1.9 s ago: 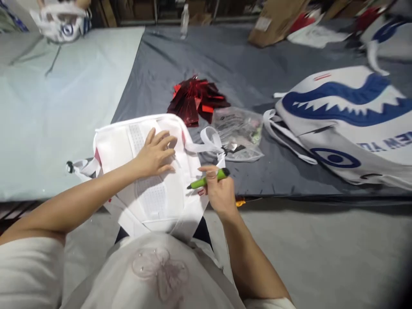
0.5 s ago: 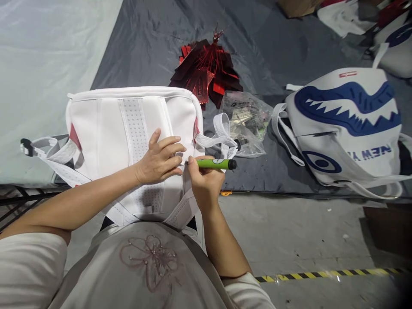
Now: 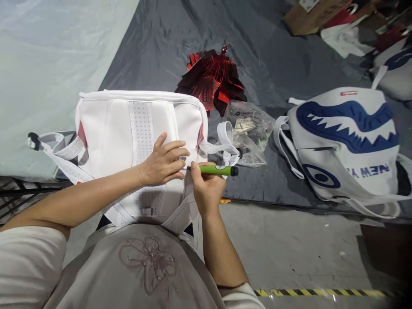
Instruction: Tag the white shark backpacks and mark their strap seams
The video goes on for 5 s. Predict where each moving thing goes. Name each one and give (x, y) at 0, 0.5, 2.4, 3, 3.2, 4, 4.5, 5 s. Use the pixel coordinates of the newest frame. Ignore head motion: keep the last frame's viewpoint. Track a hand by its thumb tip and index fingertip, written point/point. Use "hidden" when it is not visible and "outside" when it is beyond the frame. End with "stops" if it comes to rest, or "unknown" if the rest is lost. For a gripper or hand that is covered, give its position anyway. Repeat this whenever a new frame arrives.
white shark backpack: (142, 157) (143, 160) (153, 222) (156, 199) (157, 196) (156, 191) (153, 192) (151, 192)
green marker pen: (214, 170) (216, 170) (199, 209) (200, 205) (199, 195) (191, 174) (183, 175) (179, 174)
left hand: (186, 178)/(181, 167) (187, 178)/(182, 167) (171, 160)/(195, 133) (161, 163)/(198, 124) (168, 158)/(193, 124) (168, 151)/(181, 109) (167, 146)/(180, 111) (167, 144)/(180, 112)
right hand: (195, 161)/(195, 171) (195, 162)/(195, 170) (183, 199)/(182, 185) (183, 195)/(176, 182) (182, 183)/(179, 169) (182, 176)/(177, 168) (178, 175)/(167, 170) (176, 174)/(167, 168)

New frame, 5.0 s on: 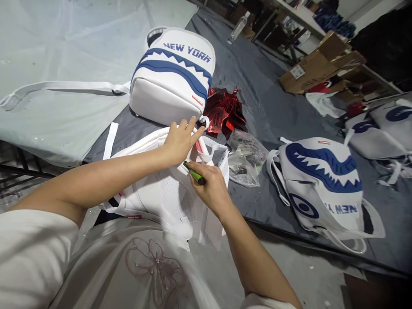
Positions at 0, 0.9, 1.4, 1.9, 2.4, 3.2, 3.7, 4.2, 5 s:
white shark backpack: (165, 187) (165, 186) (165, 185) (165, 185) (165, 186) (176, 179) (178, 187) (179, 197) (172, 185)
green marker pen: (195, 174) (196, 175) (195, 174) (195, 176) (198, 177) (199, 175) (199, 175) (199, 175) (188, 165)

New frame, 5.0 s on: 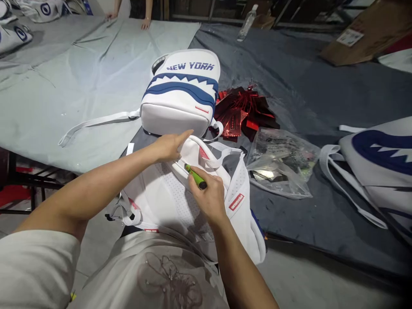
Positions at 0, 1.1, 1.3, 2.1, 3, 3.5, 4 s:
white shark backpack: (183, 199) (181, 198) (182, 196) (180, 196) (163, 193) (165, 187) (166, 181)
green marker pen: (196, 177) (194, 177) (196, 179) (190, 174) (184, 175) hidden hidden
left hand: (179, 155)/(191, 131) (179, 155)/(192, 131) (179, 155)/(191, 131) (179, 156)/(191, 131) (183, 147)/(189, 129) unknown
right hand: (190, 175)/(187, 167) (188, 175)/(184, 164) (190, 176)/(186, 166) (187, 174)/(182, 163) (182, 172)/(180, 163) (277, 186)/(278, 181) (257, 176)/(262, 174)

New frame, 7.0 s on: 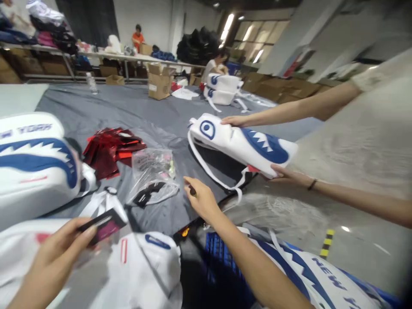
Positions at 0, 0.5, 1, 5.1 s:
green marker pen: (192, 190) (125, 262) hidden hidden
black card tag: hidden (95, 258) (45, 271) hidden
right hand: (189, 188)/(185, 179) (100, 252)/(109, 256) (60, 269)/(52, 269) unknown

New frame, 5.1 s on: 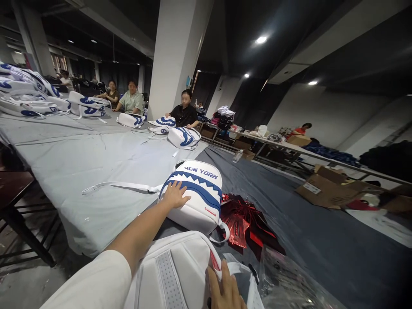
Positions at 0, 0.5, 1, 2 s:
white shark backpack: hidden hidden (175, 278) outside
white shark backpack: hidden hidden (177, 196) (161, 194)

